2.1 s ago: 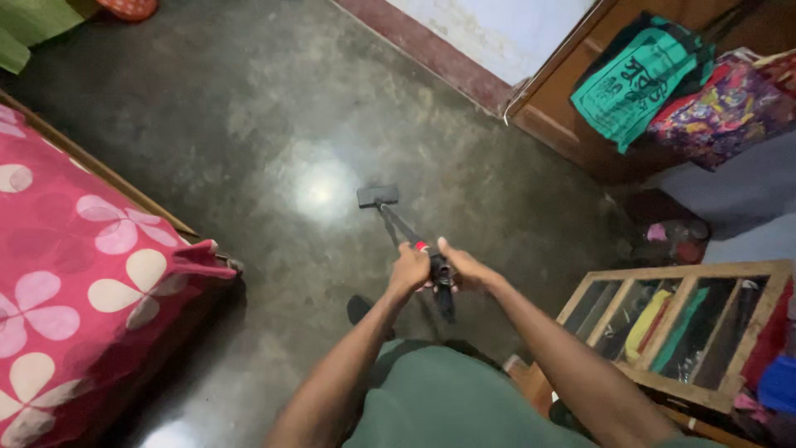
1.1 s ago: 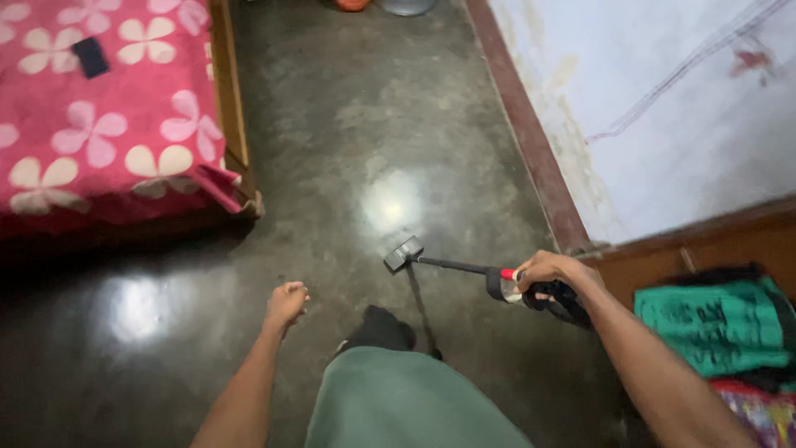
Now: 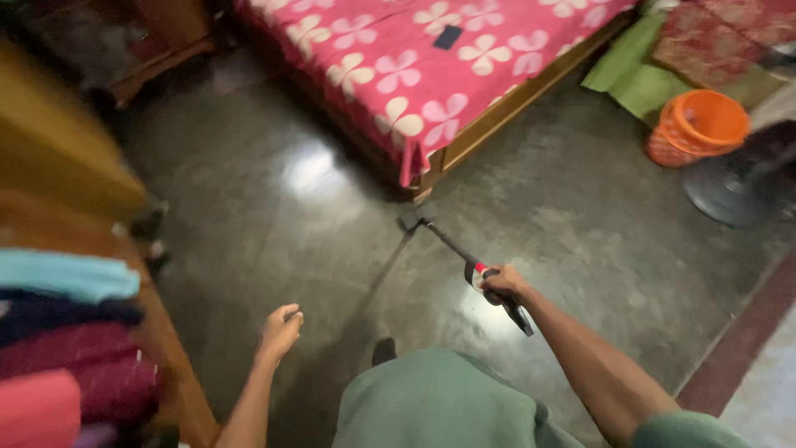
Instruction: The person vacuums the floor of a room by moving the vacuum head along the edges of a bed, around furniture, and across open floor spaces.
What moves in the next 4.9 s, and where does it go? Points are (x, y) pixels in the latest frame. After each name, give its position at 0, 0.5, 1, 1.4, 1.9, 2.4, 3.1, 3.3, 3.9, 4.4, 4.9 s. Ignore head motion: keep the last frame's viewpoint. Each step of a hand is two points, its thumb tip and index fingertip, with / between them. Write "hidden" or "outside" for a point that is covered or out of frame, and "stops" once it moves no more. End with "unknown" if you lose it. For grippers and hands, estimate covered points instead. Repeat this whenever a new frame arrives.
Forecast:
black stick vacuum cleaner with red collar: (468, 256) (469, 263) (448, 258) (427, 246) (421, 239) (411, 200) (402, 176) (409, 192) (387, 180) (379, 194) (378, 191)
left hand: (299, 316)/(295, 307) (317, 368)/(310, 363) (302, 382)/(296, 377) (282, 350)/(280, 345) (265, 325)/(265, 321) (263, 310)/(262, 303) (250, 246)/(245, 241) (234, 238)/(230, 233) (276, 204)/(275, 200) (285, 211)/(285, 208) (280, 216)/(280, 213)
right hand: (479, 286)/(481, 277) (497, 292)/(490, 285) (475, 286)/(468, 276) (453, 273)/(449, 262) (445, 266)/(442, 258) (431, 223)/(428, 218) (422, 198)/(420, 193) (432, 217)/(428, 211) (396, 201)/(397, 200) (390, 212)/(394, 210) (387, 209)/(391, 207)

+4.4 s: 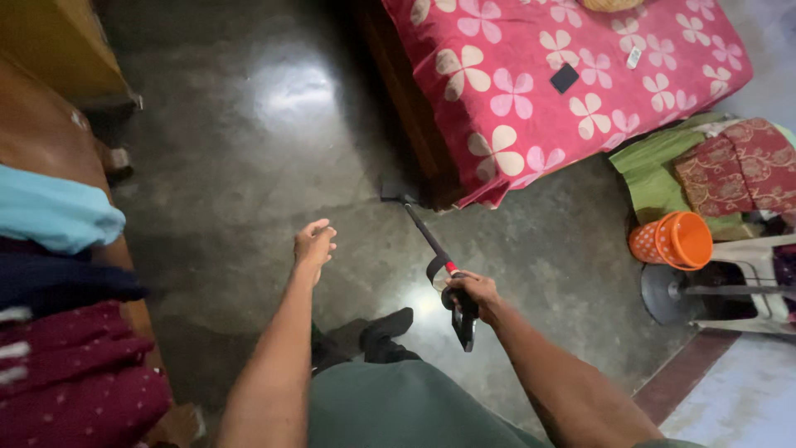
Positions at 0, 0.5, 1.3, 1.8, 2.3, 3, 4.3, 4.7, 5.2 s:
black stick vacuum cleaner with red collar: (440, 254) (437, 247) (437, 234) (433, 221) (434, 230) (445, 248) (416, 244) (408, 274) (404, 239)
left hand: (332, 231)/(328, 222) (321, 232)/(317, 222) (339, 247)/(335, 239) (338, 241)/(334, 233) (326, 222)/(324, 211) (349, 228)/(345, 217) (246, 259)/(245, 247) (234, 245)/(233, 233) (231, 229)/(228, 219)
right hand: (447, 282)/(447, 277) (443, 274)/(443, 269) (439, 259)/(441, 257) (435, 246)/(437, 245) (435, 263)/(440, 253) (445, 279)/(446, 272) (416, 272)/(420, 267) (416, 312)/(418, 301) (406, 272)/(408, 271)

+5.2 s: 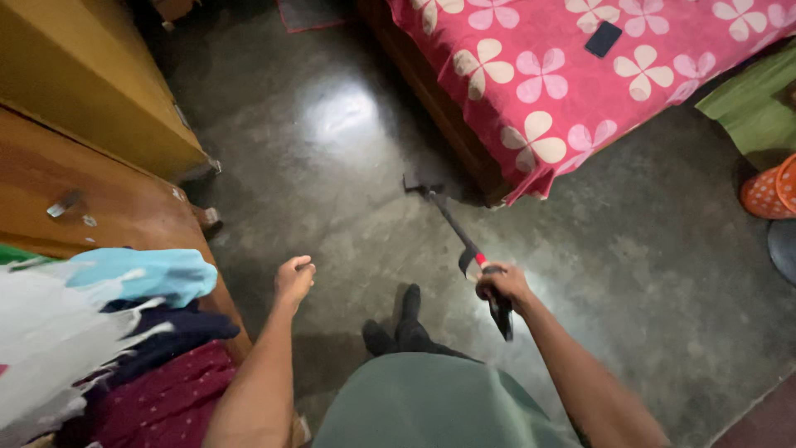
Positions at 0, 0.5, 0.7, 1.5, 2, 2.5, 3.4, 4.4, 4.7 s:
black stick vacuum cleaner with red collar: (471, 246) (481, 249) (479, 234) (456, 217) (458, 243) (447, 245) (446, 218) (438, 230) (426, 232)
left hand: (312, 267)/(308, 257) (317, 234)/(311, 226) (320, 228)/(315, 219) (289, 233)/(287, 225) (279, 211)/(287, 210) (267, 205)/(276, 201) (297, 210)/(296, 206) (292, 209)/(295, 210) (251, 214)/(257, 215)
right hand: (479, 279)/(481, 277) (490, 278)/(491, 283) (494, 265)/(494, 264) (462, 248)/(463, 248) (464, 279)/(464, 276) (458, 282)/(457, 283) (454, 251)/(452, 247) (444, 267)/(443, 266) (431, 268)/(429, 267)

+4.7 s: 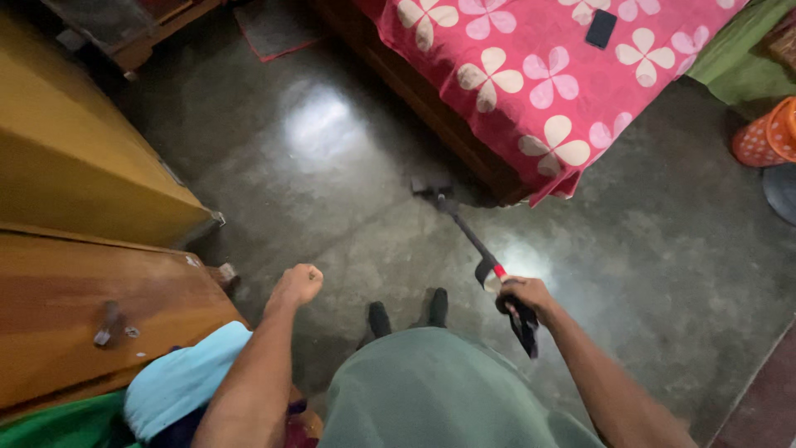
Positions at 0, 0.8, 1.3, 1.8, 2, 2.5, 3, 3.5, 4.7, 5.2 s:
black stick vacuum cleaner with red collar: (488, 256) (481, 249) (494, 266) (498, 241) (506, 255) (495, 237) (477, 262) (468, 295) (500, 296) (497, 335)
left hand: (315, 279)/(318, 276) (305, 268)/(306, 263) (306, 263)/(306, 259) (304, 265)/(303, 261) (309, 258)/(307, 255) (294, 256)/(294, 253) (248, 257)/(250, 253) (258, 252)/(260, 250) (306, 260)/(306, 256) (303, 276)/(306, 271)
right hand: (502, 291)/(499, 290) (492, 281)/(490, 279) (506, 302)/(502, 296) (506, 273)/(504, 273) (517, 291)/(512, 286) (503, 272)/(500, 271) (478, 298)/(474, 299) (468, 334)/(467, 331) (500, 333)/(498, 331) (499, 378)/(498, 367)

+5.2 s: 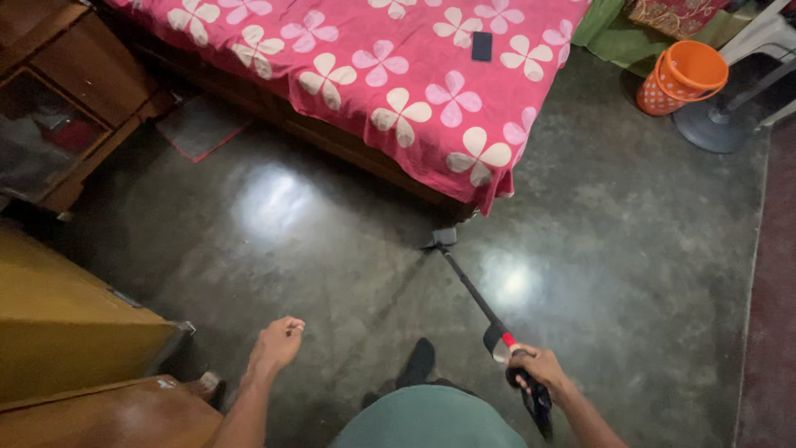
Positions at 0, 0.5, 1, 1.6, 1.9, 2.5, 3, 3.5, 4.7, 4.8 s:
black stick vacuum cleaner with red collar: (495, 321) (490, 344) (482, 325) (528, 329) (532, 329) (529, 367) (550, 399) (579, 380) (565, 340) (566, 343)
left hand: (297, 329)/(299, 324) (295, 364)/(297, 357) (305, 364)/(307, 357) (354, 379)/(353, 371) (365, 391)/(363, 382) (362, 427)/(364, 414) (364, 426)/(365, 415) (392, 442)/(389, 428) outside outside
right hand: (510, 360)/(507, 352) (506, 383)/(504, 378) (498, 358)/(497, 358) (555, 363)/(550, 361) (559, 363)/(553, 359) (551, 405)/(547, 399) (581, 446)/(572, 429) (614, 414)/(608, 412) (595, 370)/(590, 367) (592, 369)/(587, 367)

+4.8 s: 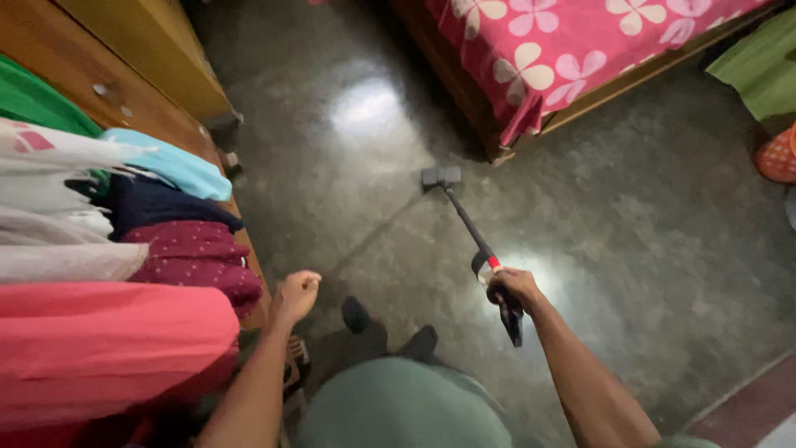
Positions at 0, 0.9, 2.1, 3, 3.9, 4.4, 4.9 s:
black stick vacuum cleaner with red collar: (484, 248) (458, 279) (454, 318) (447, 286) (465, 263) (490, 237) (495, 237)
left hand: (314, 282)/(316, 277) (303, 296)/(306, 289) (304, 300)/(307, 291) (309, 295)/(311, 288) (329, 264)/(333, 257) (338, 248)/(338, 242) (327, 219)/(329, 214)
right hand: (490, 278)/(488, 278) (469, 316)/(469, 315) (472, 357)/(472, 357) (461, 325)/(460, 323) (481, 300)/(478, 294) (505, 270)/(503, 271) (511, 273)/(507, 269)

